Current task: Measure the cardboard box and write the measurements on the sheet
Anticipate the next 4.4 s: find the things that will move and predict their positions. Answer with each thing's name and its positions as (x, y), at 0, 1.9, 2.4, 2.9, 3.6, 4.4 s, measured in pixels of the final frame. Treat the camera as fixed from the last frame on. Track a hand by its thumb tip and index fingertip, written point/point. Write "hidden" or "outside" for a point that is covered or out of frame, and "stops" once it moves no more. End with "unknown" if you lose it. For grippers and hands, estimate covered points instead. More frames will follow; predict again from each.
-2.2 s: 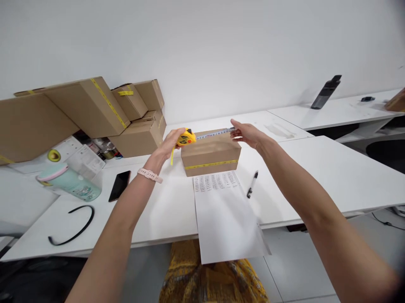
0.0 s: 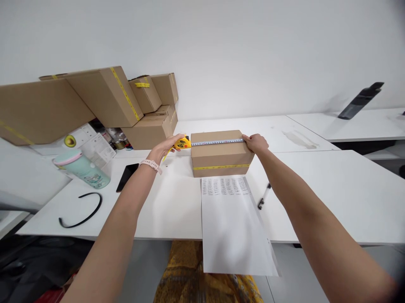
yellow tape measure: (182, 144) (230, 170) (189, 165) (182, 154) (214, 194) (212, 195)
right hand: (243, 136)/(247, 144) (232, 119)/(228, 123) (254, 136)/(248, 136) (242, 130)/(248, 135) (240, 128)/(234, 128) (236, 133)/(223, 128)

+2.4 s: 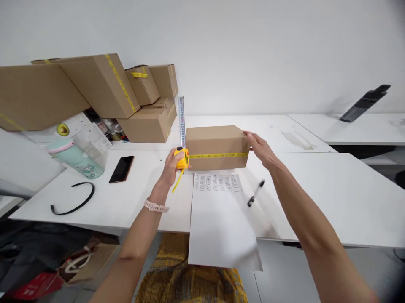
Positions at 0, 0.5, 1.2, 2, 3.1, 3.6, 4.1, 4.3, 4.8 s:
yellow tape measure: (182, 159) (174, 148) (204, 189) (203, 190) (206, 227) (204, 225) (206, 229) (203, 226) (196, 144)
cardboard box with yellow tape: (216, 148) (216, 148) (214, 145) (215, 144) (210, 160) (213, 153) stops
left hand: (184, 152)/(183, 152) (174, 137)/(177, 140) (206, 184)/(208, 179) (203, 186)/(206, 180) (208, 241)/(210, 213) (208, 239)/(210, 214) (209, 245)/(208, 204) (208, 239)/(200, 195) (198, 152)/(197, 133)
right hand: (248, 133)/(243, 133) (237, 126)/(243, 132) (236, 125)/(230, 124) (231, 129)/(219, 123) (222, 168)/(226, 154) (243, 151)/(232, 146) (239, 190)/(234, 189) (254, 189)/(251, 188) (256, 187)/(255, 185)

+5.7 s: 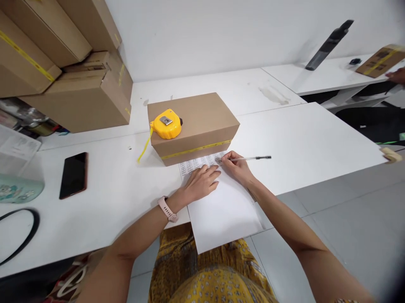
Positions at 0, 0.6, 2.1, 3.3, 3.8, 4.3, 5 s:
black and white pen: (248, 158) (234, 149) (232, 152) (231, 152) (231, 151) stops

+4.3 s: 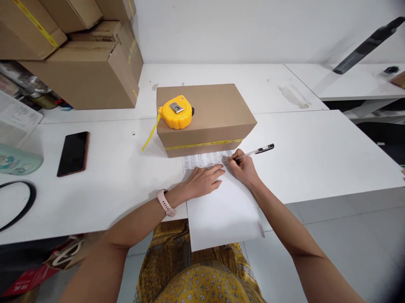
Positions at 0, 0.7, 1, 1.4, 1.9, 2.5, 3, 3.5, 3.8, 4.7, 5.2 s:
yellow tape measure: (177, 112) (177, 112) (177, 112) (177, 112) (177, 112) (177, 112) (177, 112) (177, 112) (177, 112) (210, 125) (155, 97)
black and white pen: (253, 152) (255, 152) (254, 153) (254, 152) (255, 152) (255, 152) (255, 152) (281, 163) (266, 167) (307, 209) (307, 209)
left hand: (219, 181)/(223, 173) (219, 181)/(223, 173) (219, 181)/(223, 173) (219, 181)/(223, 173) (219, 181)/(224, 173) (219, 181)/(224, 173) (219, 181)/(224, 173) (218, 181)/(223, 173) (219, 177)/(223, 173) (210, 116)/(210, 117) (147, 80)/(157, 90)
right hand: (227, 160)/(232, 162) (229, 159)/(234, 162) (229, 159)/(234, 162) (229, 159)/(234, 162) (229, 159)/(235, 162) (231, 159)/(236, 162) (231, 159)/(236, 162) (259, 150)/(258, 150) (273, 159)/(263, 148) (265, 127)/(244, 132) (264, 70)/(261, 85)

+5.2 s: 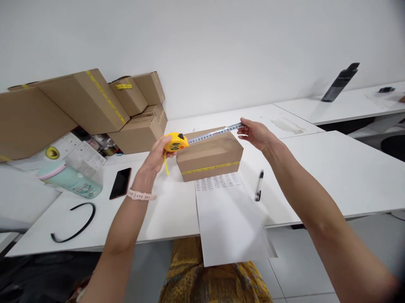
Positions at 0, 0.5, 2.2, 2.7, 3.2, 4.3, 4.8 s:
yellow tape measure: (177, 142) (163, 147) (230, 176) (230, 181) (178, 190) (215, 184) (219, 192)
cardboard box with yellow tape: (209, 155) (209, 155) (209, 155) (209, 155) (209, 155) (204, 139) (204, 139)
left hand: (173, 137)/(178, 139) (162, 140)/(165, 143) (229, 167)/(226, 170) (235, 170)/(227, 172) (183, 186)/(177, 178) (219, 182)/(215, 173) (222, 188)/(218, 180)
right hand: (237, 121)/(238, 128) (228, 135)/(234, 139) (202, 127)/(206, 131) unknown

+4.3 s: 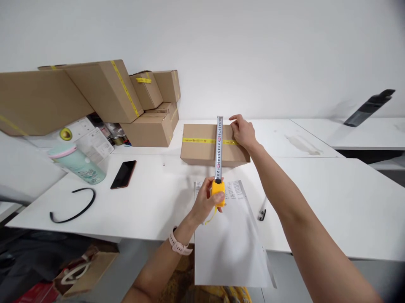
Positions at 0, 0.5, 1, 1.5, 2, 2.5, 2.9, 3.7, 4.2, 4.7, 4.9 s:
yellow tape measure: (218, 193) (221, 202) (219, 201) (216, 205) (207, 235) (215, 269) (205, 243) (176, 200) stops
cardboard box with yellow tape: (215, 145) (214, 144) (214, 144) (214, 145) (213, 161) (212, 158) stops
black and white pen: (263, 210) (263, 210) (263, 210) (263, 210) (263, 210) (263, 210) (263, 210) (282, 209) (265, 194) (261, 191) (261, 185)
left hand: (225, 193)/(221, 182) (227, 200)/(223, 190) (226, 203)/(220, 190) (223, 210)/(218, 196) (216, 250)/(210, 220) (220, 302)/(220, 247) (209, 261)/(199, 214) (205, 211)/(206, 197) (242, 222)/(240, 205) (241, 220)/(241, 206) (241, 219)/(240, 208)
right hand: (235, 125)/(228, 121) (230, 129)/(220, 123) (229, 128)/(219, 124) (227, 128)/(221, 124) (223, 168)/(222, 159) (264, 161)/(252, 155) (226, 218)/(224, 208) (272, 198)/(266, 192) (256, 186)/(246, 190) (241, 188)/(244, 190) (241, 188)/(246, 193)

